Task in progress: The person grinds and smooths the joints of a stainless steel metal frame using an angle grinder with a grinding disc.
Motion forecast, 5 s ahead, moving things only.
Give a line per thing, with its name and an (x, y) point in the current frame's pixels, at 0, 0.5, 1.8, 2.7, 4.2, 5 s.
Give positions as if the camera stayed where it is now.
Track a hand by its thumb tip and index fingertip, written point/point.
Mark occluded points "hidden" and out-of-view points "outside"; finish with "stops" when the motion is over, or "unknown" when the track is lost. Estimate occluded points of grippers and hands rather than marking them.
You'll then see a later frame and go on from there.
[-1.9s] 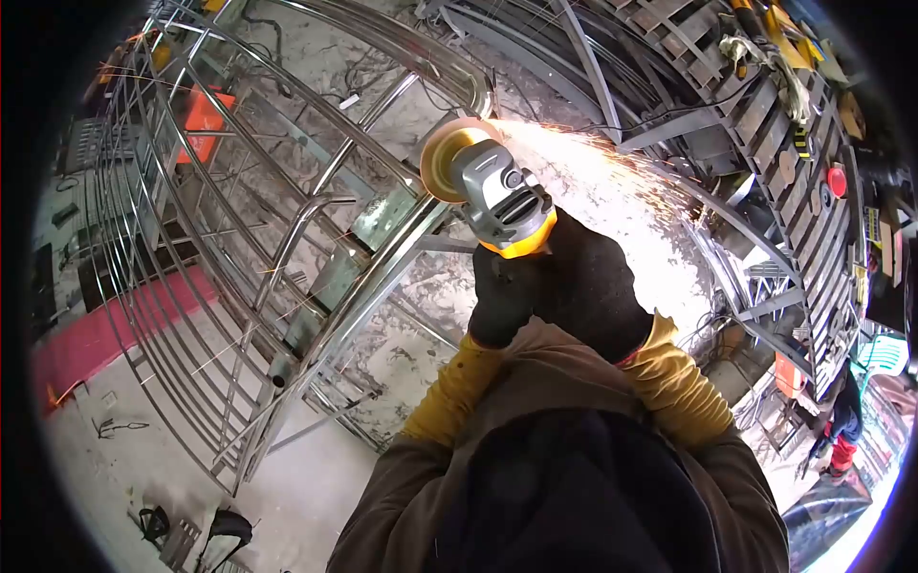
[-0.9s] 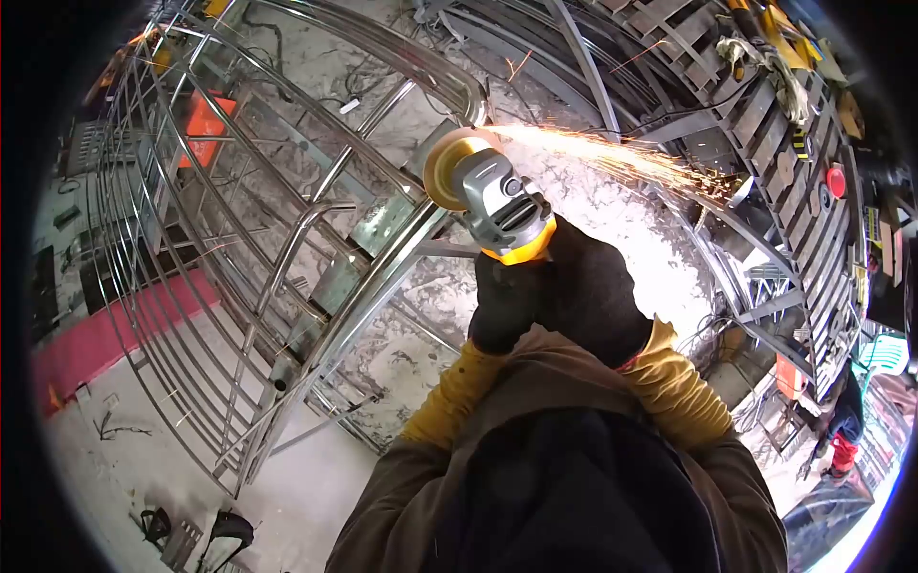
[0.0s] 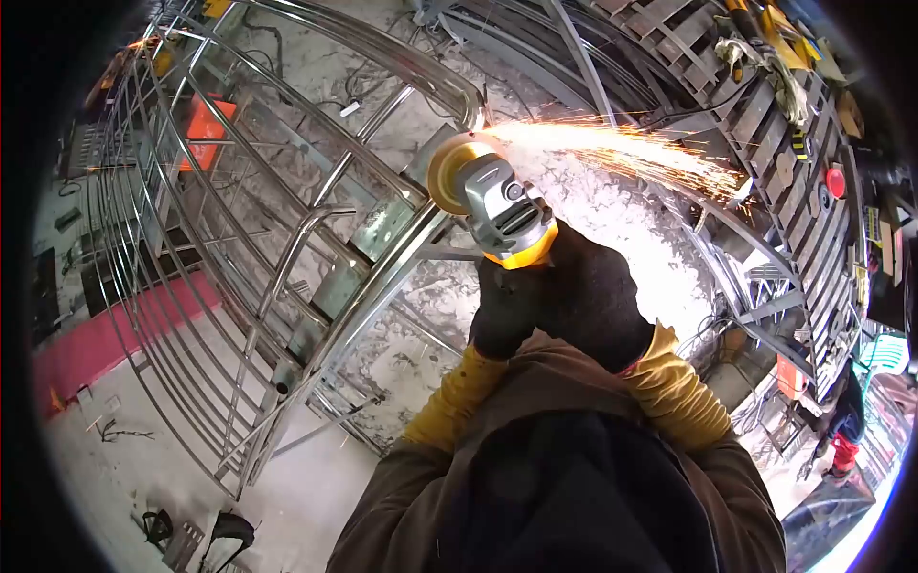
left hand: (523, 261)/(531, 233) (546, 259)/(542, 233) (527, 263)/(523, 236) (525, 264)/(518, 236) (519, 267)/(515, 242) (523, 265)/(523, 242)
right hand: (523, 278)/(531, 229) (527, 273)/(538, 231) (505, 275)/(504, 230) (496, 279)/(495, 236) stops

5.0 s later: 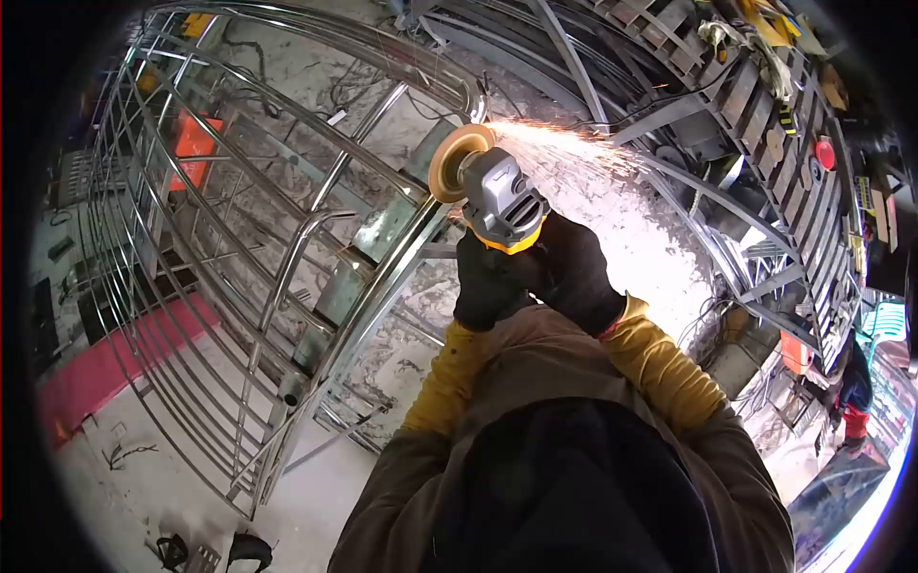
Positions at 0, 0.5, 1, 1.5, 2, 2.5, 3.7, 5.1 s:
yellow and grey angle grinder: (498, 198) (501, 198) (513, 217) (510, 200) (509, 199) (510, 199) (507, 195) (503, 221)
left hand: (531, 253)/(529, 230) (538, 250)/(531, 227) (551, 260)/(547, 227) (551, 250)/(541, 217) (550, 242)/(546, 214) (542, 252)/(542, 220) (534, 257)/(549, 253) (513, 265)/(538, 248)
right hand: (503, 267)/(507, 226) (507, 268)/(510, 229) (529, 283)/(534, 238) (527, 269)/(539, 228) (521, 271)/(535, 222) (523, 273)/(536, 226) (523, 277)/(539, 234) (516, 297)/(536, 243)

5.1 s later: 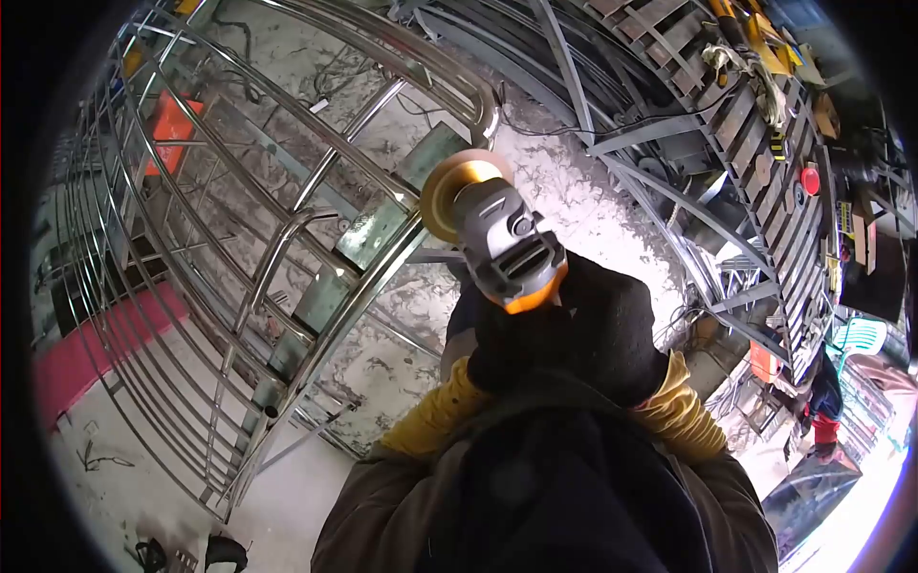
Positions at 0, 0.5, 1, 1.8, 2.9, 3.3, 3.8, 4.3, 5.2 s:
yellow and grey angle grinder: (503, 238) (515, 220) stops
left hand: (507, 280)/(531, 263) (552, 290)/(550, 262) (547, 284)/(548, 260) (552, 269)/(546, 234) (546, 263)/(534, 232) (551, 264)/(538, 226) (556, 282)/(543, 239) (557, 294)/(542, 244) (538, 288)/(534, 247)
right hand: (523, 324)/(544, 269) (532, 304)/(542, 265) (527, 298)/(538, 257) (520, 282)/(534, 243) (514, 281)/(529, 245) (521, 275)/(533, 241) (528, 296)/(545, 258) (536, 292)/(545, 260) (531, 298)/(546, 262)

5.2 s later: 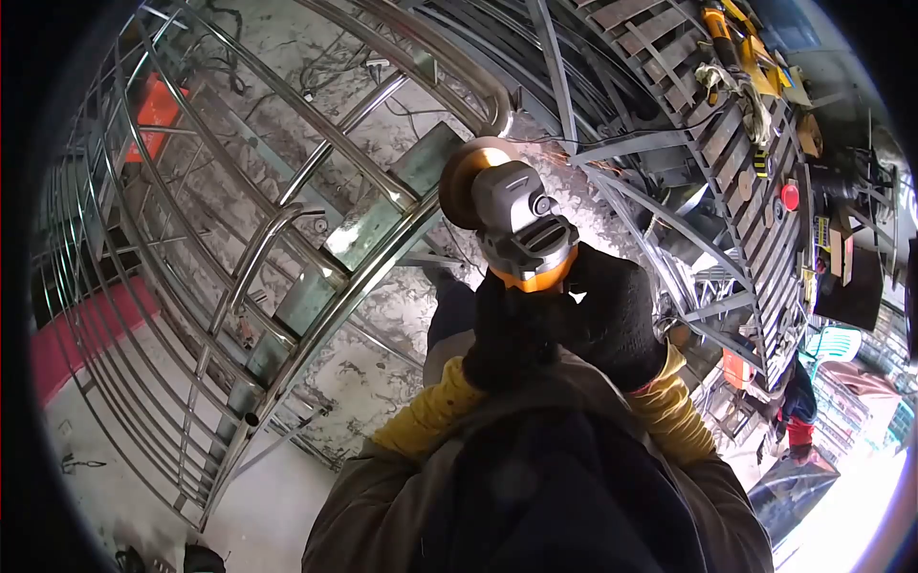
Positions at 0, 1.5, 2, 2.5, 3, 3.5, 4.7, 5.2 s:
yellow and grey angle grinder: (518, 221) (511, 214) (512, 215) (512, 229) (540, 219) (542, 211) (540, 207) (536, 206)
left hand: (539, 295)/(533, 254) (528, 303)/(546, 301) (514, 290)/(543, 285) (528, 294)/(552, 258) (572, 287)/(563, 260) (588, 279)/(573, 248) (579, 276)/(576, 255) (592, 281)/(589, 261)
right hand: (535, 304)/(549, 269) (525, 311)/(548, 268) (519, 309)/(543, 279) (522, 317)/(545, 260) (535, 308)/(562, 248) (544, 296)/(563, 245) stops

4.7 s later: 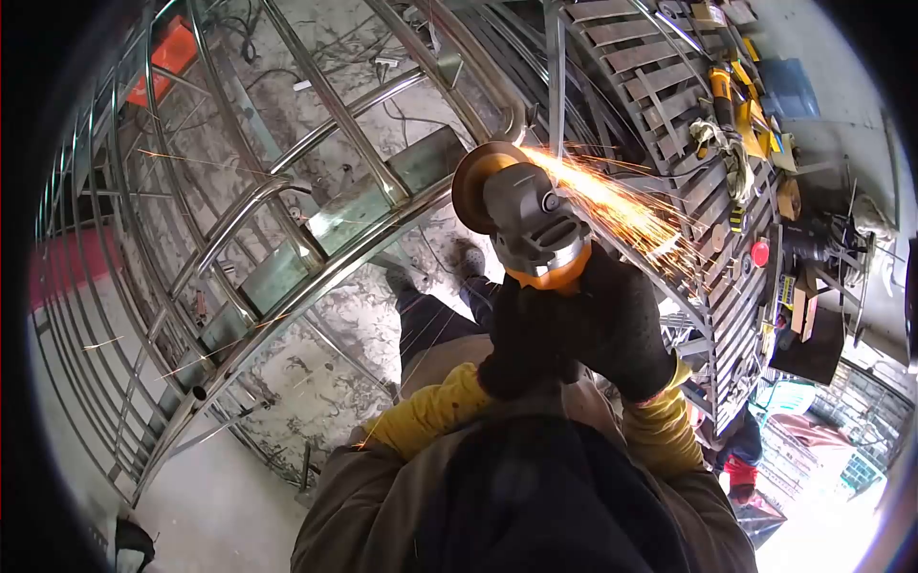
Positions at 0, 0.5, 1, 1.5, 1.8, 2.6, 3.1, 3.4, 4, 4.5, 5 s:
yellow and grey angle grinder: (531, 222) (528, 221) (532, 220) (534, 230) (535, 227) (530, 222) (523, 231) (533, 225) (532, 220) (525, 235) (381, 238)
left hand: (554, 297)/(553, 276) (568, 302)/(566, 283) (566, 309)/(564, 288) (585, 282)/(566, 269) (587, 343)/(588, 304) (583, 335)/(576, 309) (587, 320)/(573, 296) (582, 334)/(576, 307) (575, 315)/(555, 278) (578, 329)/(575, 305) (456, 307)/(437, 266)
right hand: (532, 301)/(547, 266) (533, 298)/(550, 264) (538, 295)/(552, 260) (543, 314)/(561, 268) (548, 312)/(562, 267) (544, 303)/(565, 266) (539, 313)/(555, 271) (545, 314)/(563, 260) (542, 305)/(551, 256) (545, 320)/(557, 263) (591, 257)/(594, 228)

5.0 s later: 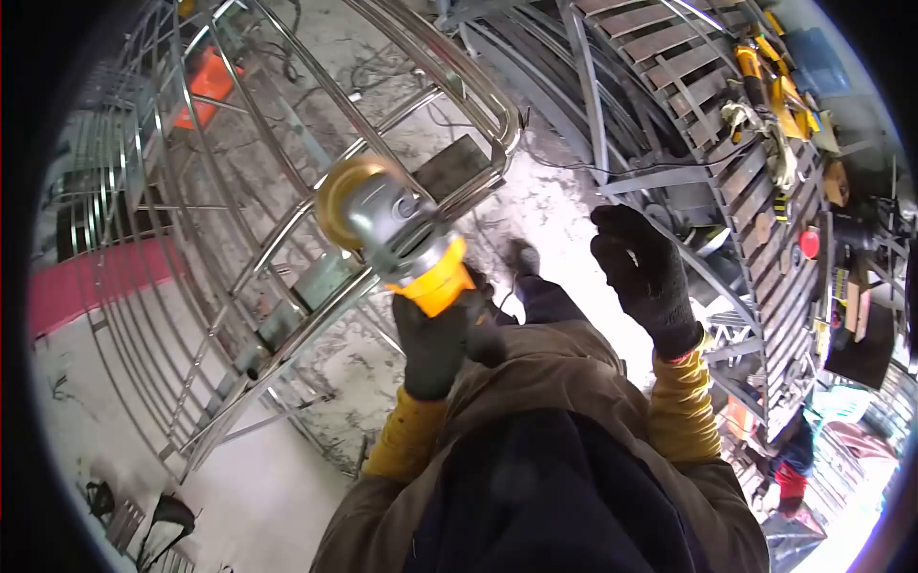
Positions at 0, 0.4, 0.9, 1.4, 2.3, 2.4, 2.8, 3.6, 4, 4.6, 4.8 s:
yellow and grey angle grinder: (400, 241) (369, 266) (421, 235) (420, 218) (392, 266) (400, 281) (446, 284) (442, 216) stops
left hand: (468, 299)/(451, 263) (424, 323)/(395, 292) (414, 268)/(384, 246) (419, 255)/(381, 232) (454, 299)/(420, 287) (471, 306)/(433, 296) (498, 312)/(464, 318) (417, 255)/(397, 234) (418, 242)/(403, 195) (424, 242)/(407, 190) (418, 241)/(404, 206)
right hand: (597, 249)/(603, 221) (570, 297)/(542, 259) (500, 235)/(466, 210) (474, 227)/(472, 182) (623, 229)/(616, 225) (623, 225)/(611, 218) (593, 212)/(568, 198) (491, 234)/(487, 196) (497, 214)/(473, 210) stops

